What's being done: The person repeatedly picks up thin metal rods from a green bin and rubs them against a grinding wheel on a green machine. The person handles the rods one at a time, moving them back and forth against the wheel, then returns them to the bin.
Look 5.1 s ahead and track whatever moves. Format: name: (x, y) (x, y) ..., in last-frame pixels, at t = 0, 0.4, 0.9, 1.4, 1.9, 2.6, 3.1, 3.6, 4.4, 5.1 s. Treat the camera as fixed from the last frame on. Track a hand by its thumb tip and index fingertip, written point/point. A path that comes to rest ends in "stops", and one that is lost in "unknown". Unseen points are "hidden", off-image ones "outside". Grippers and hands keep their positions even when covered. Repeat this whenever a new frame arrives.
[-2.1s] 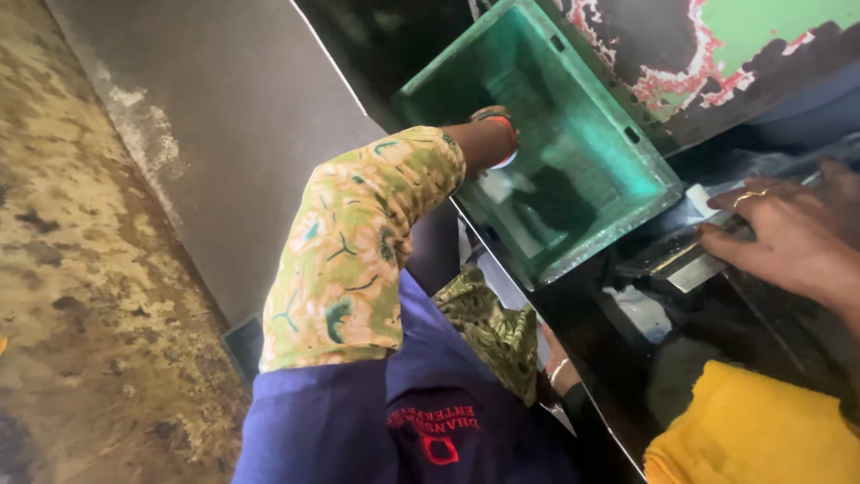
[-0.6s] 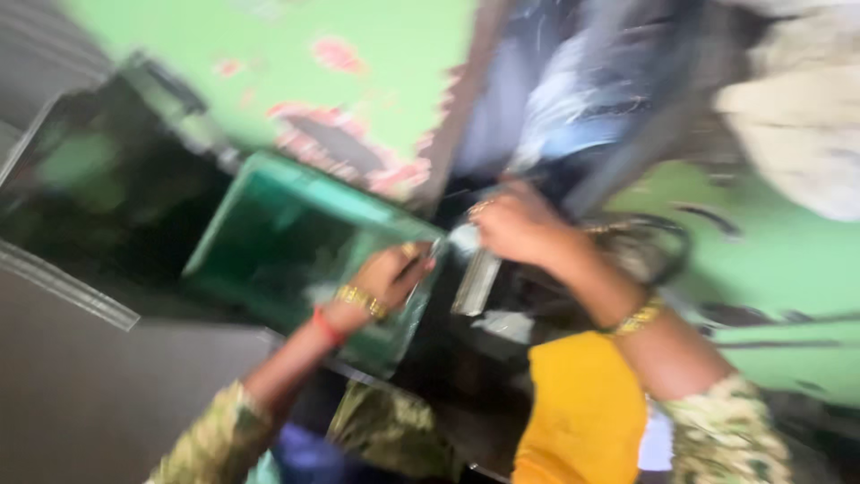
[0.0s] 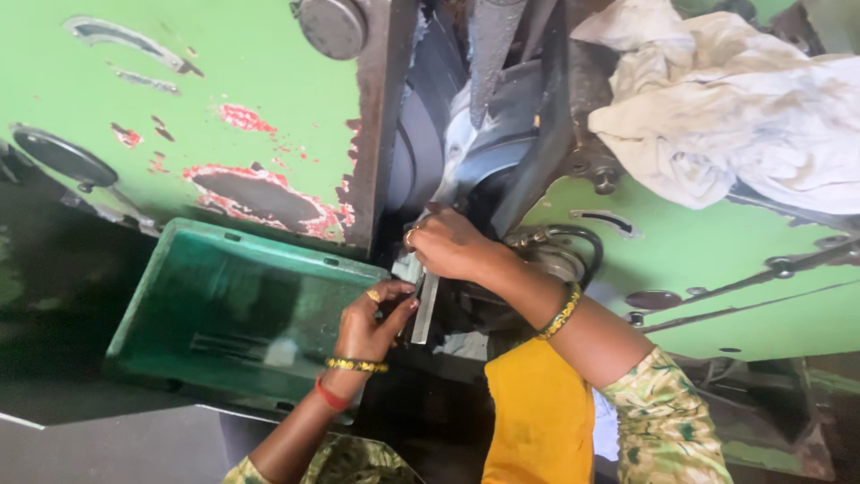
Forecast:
thin metal rod: hidden hidden hidden hidden hidden (370, 318) (406, 307) hidden hidden hidden
left hand: (413, 304)/(409, 288) (406, 322)/(402, 299) (323, 310)/(320, 297) (249, 314)/(249, 315) (275, 323)/(275, 317) (371, 316)/(372, 306) (401, 332)/(400, 306) (380, 308)/(375, 287) (219, 313)/(221, 308) (256, 306)/(255, 302)
right hand: (424, 251)/(419, 250) (416, 262)/(407, 251) (404, 305)/(430, 283) (408, 290)/(424, 271) (410, 282)/(424, 258) (415, 270)/(413, 252) (420, 258)/(410, 253) (421, 313)/(411, 280) (411, 288)/(403, 255) (409, 276)/(405, 250)

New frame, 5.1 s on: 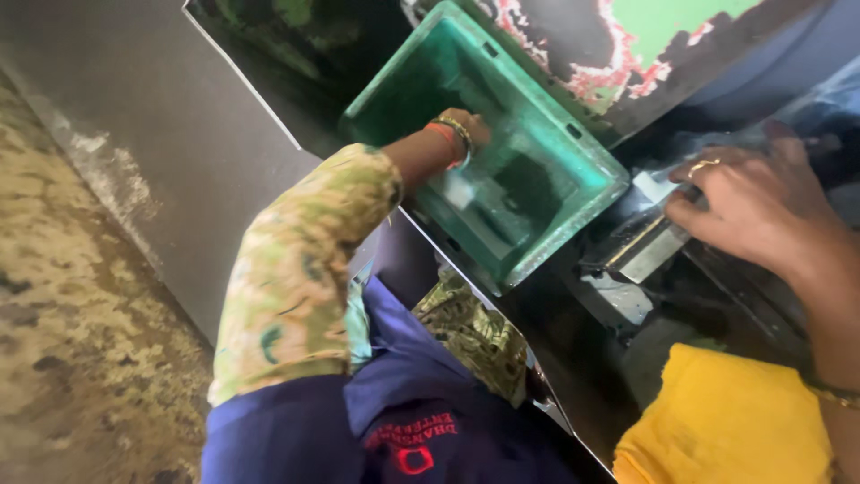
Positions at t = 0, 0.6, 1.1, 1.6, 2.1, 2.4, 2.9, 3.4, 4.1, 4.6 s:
thin metal rod: hidden (616, 237) (644, 241) hidden hidden hidden hidden hidden hidden hidden
thin metal rod: hidden (447, 183) (447, 183) hidden hidden hidden hidden (610, 217) hidden hidden
left hand: (473, 146)/(473, 142) (623, 224)/(633, 218) (632, 245)/(644, 202) (624, 221)/(631, 205) (488, 176)/(489, 173) (488, 177)/(495, 172) (498, 156)/(503, 149) (586, 222)/(586, 214) (599, 188)/(613, 177) (444, 139)/(447, 133)
right hand: (673, 207)/(685, 176) (679, 195)/(674, 182) (691, 188)/(680, 178) (649, 246)/(659, 213) (674, 215)/(679, 181) (672, 209)/(677, 178) (680, 195)/(685, 169) (677, 194)/(676, 184) (653, 233)/(668, 195) (664, 212)/(683, 172)

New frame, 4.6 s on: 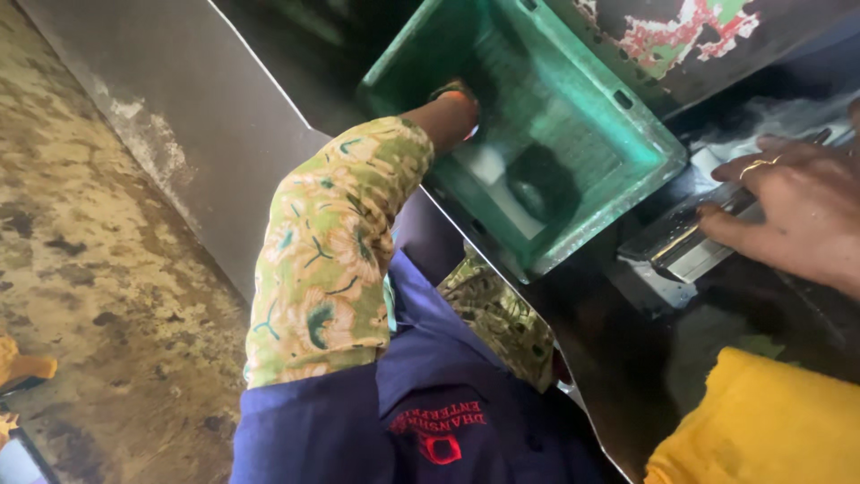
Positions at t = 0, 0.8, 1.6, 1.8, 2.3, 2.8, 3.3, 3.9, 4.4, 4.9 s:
left hand: (467, 123)/(470, 116) (493, 154)/(497, 127) (682, 233)/(691, 203) (681, 220)/(685, 178) (561, 217)/(568, 167) (516, 207)/(516, 160) (518, 203)/(514, 173) (519, 204)/(516, 174) stops
right hand: (709, 219)/(735, 174) (718, 203)/(728, 170) (736, 186)/(725, 168) (697, 222)/(708, 174) (687, 222)/(715, 184) (712, 197)/(713, 177) (724, 179)/(712, 165) (754, 157)/(720, 147) (775, 147)/(737, 142) (773, 147)/(739, 139)

